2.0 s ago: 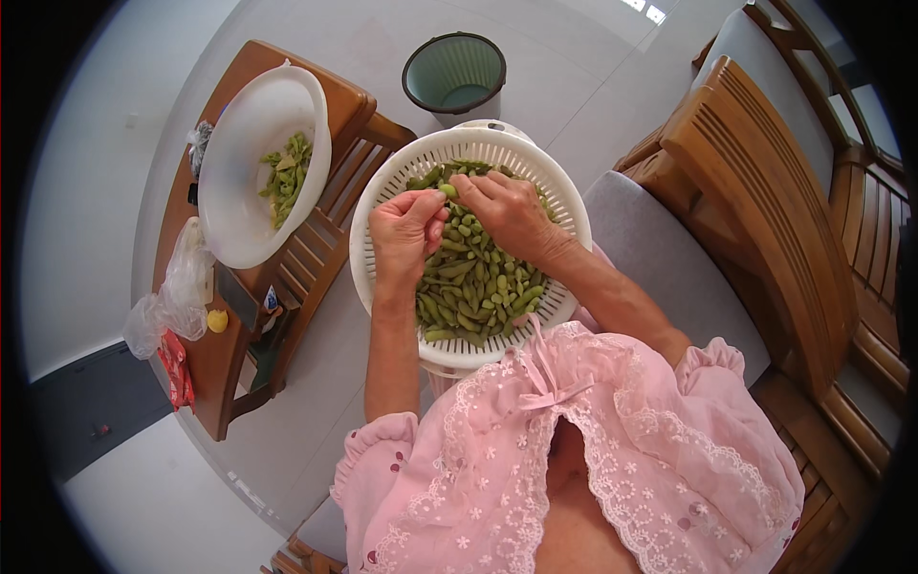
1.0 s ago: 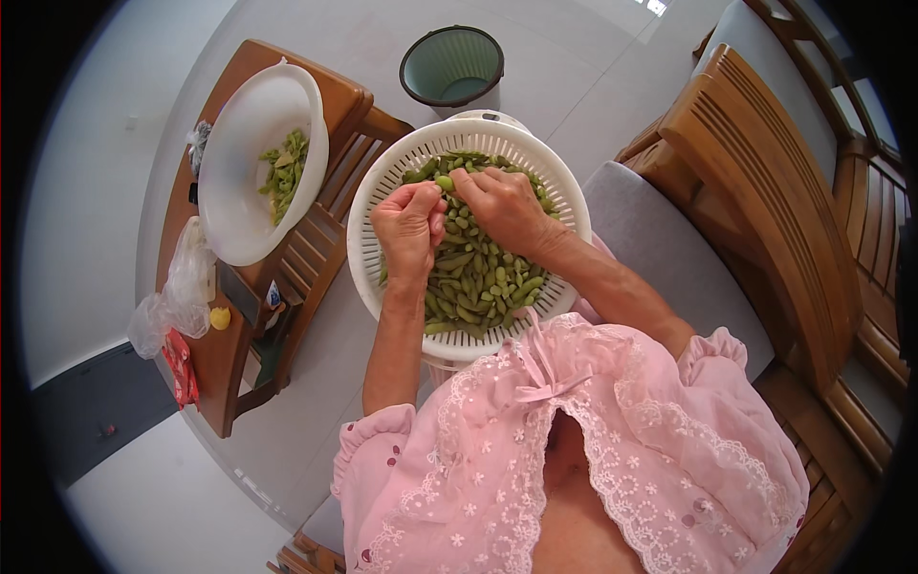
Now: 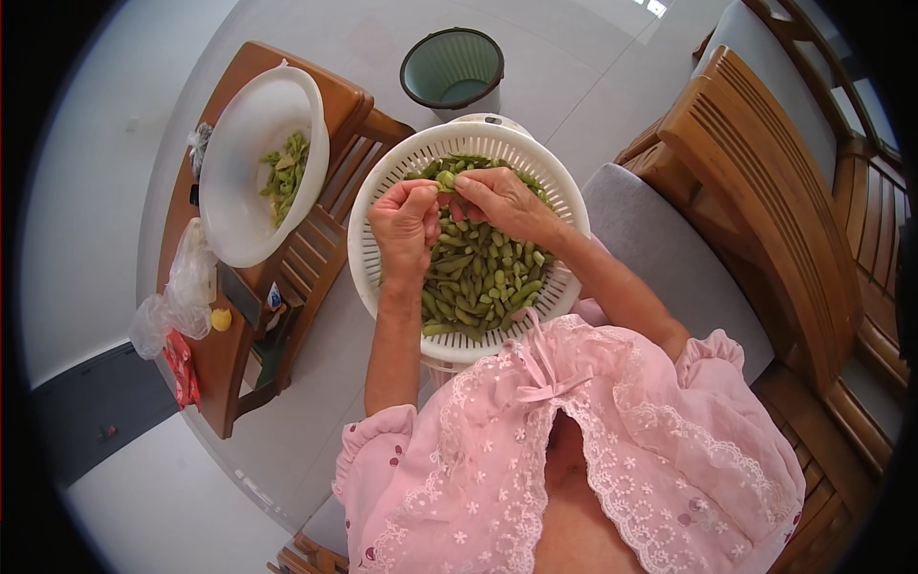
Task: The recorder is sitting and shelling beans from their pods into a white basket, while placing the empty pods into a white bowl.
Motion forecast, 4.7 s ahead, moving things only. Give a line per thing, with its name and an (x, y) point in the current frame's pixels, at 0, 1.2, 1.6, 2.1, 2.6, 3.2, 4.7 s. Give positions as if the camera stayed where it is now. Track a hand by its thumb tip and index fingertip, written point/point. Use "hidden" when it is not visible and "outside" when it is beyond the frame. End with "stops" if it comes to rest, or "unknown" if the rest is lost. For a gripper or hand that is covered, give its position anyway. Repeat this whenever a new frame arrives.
green bean pod: (446, 181) (448, 180) (455, 179) (453, 194) (450, 189) (391, 169) hidden
left hand: (429, 185)/(432, 187) (439, 189)/(440, 175) (449, 193)/(445, 170) (454, 201)/(454, 187) (425, 177)/(434, 188) (380, 173)/(380, 163) (442, 191)/(447, 180)
right hand: (457, 184)/(460, 207) (460, 181)/(464, 210) (467, 186)/(478, 197) (465, 200)/(478, 207) (468, 190)/(476, 201) (468, 175)/(456, 163) (452, 190)/(439, 171)

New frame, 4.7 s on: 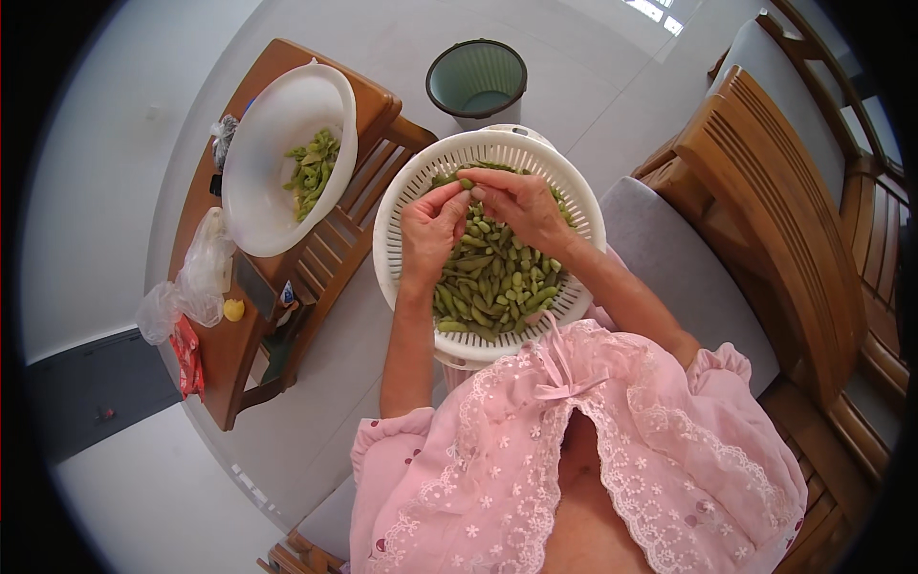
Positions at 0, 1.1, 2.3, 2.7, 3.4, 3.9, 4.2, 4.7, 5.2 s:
green bean pod: (466, 184) (467, 194) (472, 179) (474, 189) (489, 177) hidden hidden hidden hidden
left hand: (466, 192)/(471, 183) (460, 194)/(464, 198) (465, 193)/(466, 174) (468, 204)/(469, 184) (476, 186)/(469, 183) (302, 169)/(291, 168) (400, 201)/(401, 183) (409, 242)/(414, 229) (450, 191)/(441, 181)
right hand: (476, 192)/(464, 173) (476, 204)/(473, 191) (474, 183)/(475, 194) (480, 197)/(479, 199) (492, 162)/(482, 161) (485, 166)/(471, 159) (486, 169)/(473, 164) (478, 177)/(466, 174) (467, 204)/(456, 174)

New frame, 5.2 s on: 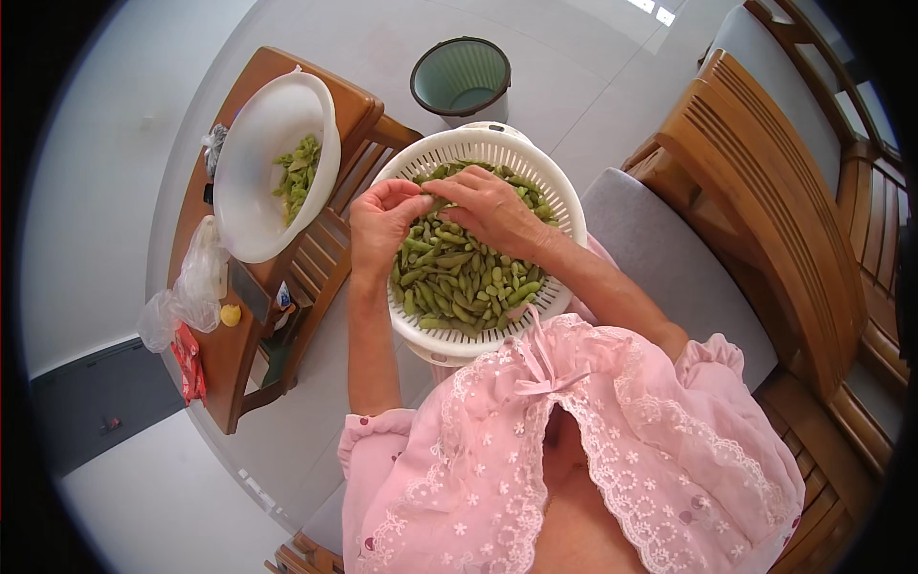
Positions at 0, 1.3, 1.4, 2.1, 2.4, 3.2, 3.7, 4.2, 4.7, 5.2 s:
left hand: (426, 203)/(419, 191) (433, 196)/(438, 196) (434, 198)/(438, 196) (424, 199)/(430, 203) (418, 196)/(422, 204) (433, 191)/(436, 187) (432, 198)/(439, 197) (434, 202)/(438, 204) (430, 200)/(431, 200) (425, 198)/(426, 197)
right hand: (443, 215)/(430, 186) (452, 204)/(452, 191) (452, 205)/(452, 193) (453, 190)/(454, 208) (451, 184)/(444, 199) (450, 200)/(441, 187) (448, 205)/(441, 188) (450, 209)/(442, 194) (444, 204)/(439, 191) (448, 182)/(437, 191)

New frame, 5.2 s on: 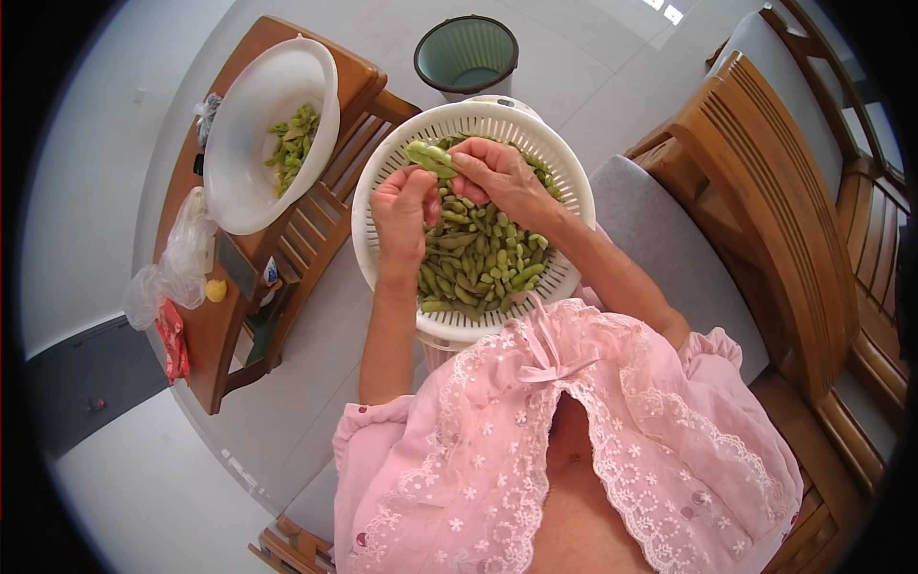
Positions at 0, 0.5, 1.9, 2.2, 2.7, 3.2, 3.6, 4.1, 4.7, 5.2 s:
green bean pod: (433, 159) (444, 166) (449, 168) (447, 159) (454, 163) (467, 135) (459, 134) (349, 145) hidden hidden
left hand: (430, 172)/(431, 172) (434, 173)/(427, 149) (441, 177)/(435, 163) (449, 170)/(445, 159) (456, 171)/(452, 161) (436, 165)/(446, 156) (455, 171)/(464, 162) (346, 147)/(354, 151) (398, 182)/(393, 174) (429, 196)/(424, 192)
right hand: (457, 156)/(444, 166) (463, 163)/(457, 156) (465, 162)/(461, 158) (471, 158)/(463, 148) (469, 163)/(466, 148) (490, 135)/(488, 125) (489, 132)/(479, 126) (471, 159)/(463, 151) (464, 164)/(464, 165) (446, 206)/(439, 184)

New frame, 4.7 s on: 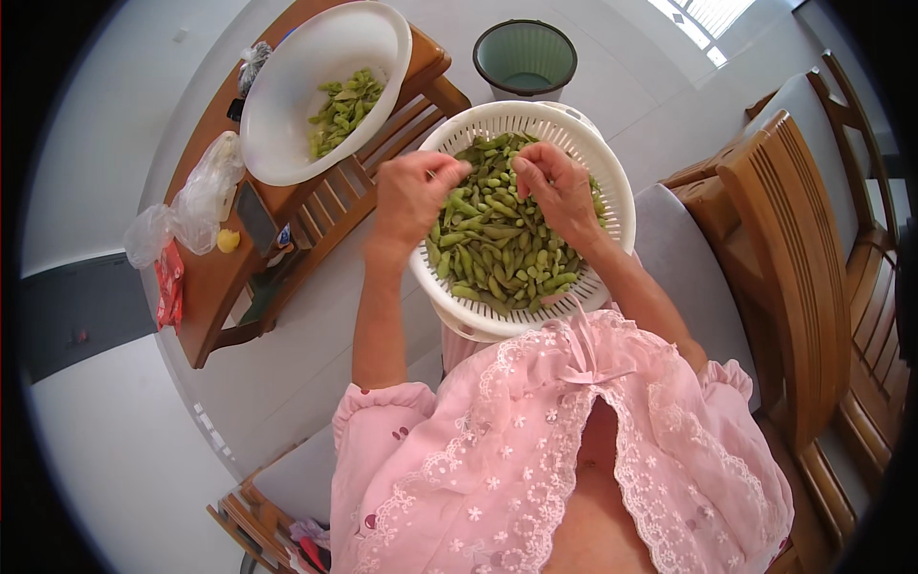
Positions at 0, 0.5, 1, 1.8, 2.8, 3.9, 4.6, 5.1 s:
green bean pod: hidden (491, 191) (502, 150) (501, 163) (505, 167) (502, 158) (516, 160) (527, 146)
left hand: (452, 163)/(448, 156) (480, 184)/(475, 180) (500, 178)/(494, 178) (501, 164)/(502, 164) (494, 164)/(494, 167) (493, 154)/(496, 148) (508, 168)/(507, 154) (485, 172)/(497, 166)
right hand: (522, 160)/(521, 162) (497, 197)/(494, 174) (523, 159)/(513, 151) (518, 177)/(514, 157) (519, 164)/(508, 176) (516, 159)/(514, 159) (525, 165)/(530, 145) (543, 145)/(542, 135)

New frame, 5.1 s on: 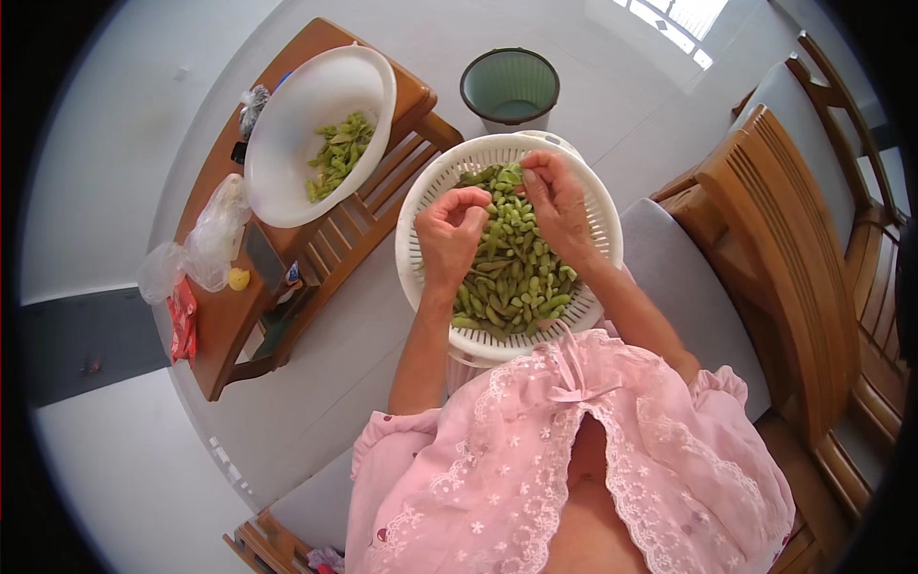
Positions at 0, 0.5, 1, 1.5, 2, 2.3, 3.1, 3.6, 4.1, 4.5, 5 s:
peeled yellow fruit: (238, 278) (238, 278) (238, 278) (247, 276) (245, 281) (257, 295) (402, 190) (480, 169) (490, 350) (505, 392) (525, 443)
left hand: (473, 206)/(484, 198) (481, 185)/(485, 180) (289, 208)/(296, 209) (257, 282)/(241, 294) (257, 276)/(245, 277) (274, 308)/(263, 278) (423, 263)/(403, 163) (474, 243)/(435, 161) (469, 369)/(407, 353) (402, 447)/(376, 401) (423, 361)/(384, 344)
right hand: (526, 174)/(525, 164) (525, 177)/(515, 166) (499, 216)/(487, 205) (504, 222)/(496, 213) (498, 223)/(489, 217) (501, 220)/(490, 215) (487, 249)/(472, 195) (510, 233)/(486, 158) (522, 384)/(475, 250) (584, 517)/(417, 410) (134, 348)/(197, 219)

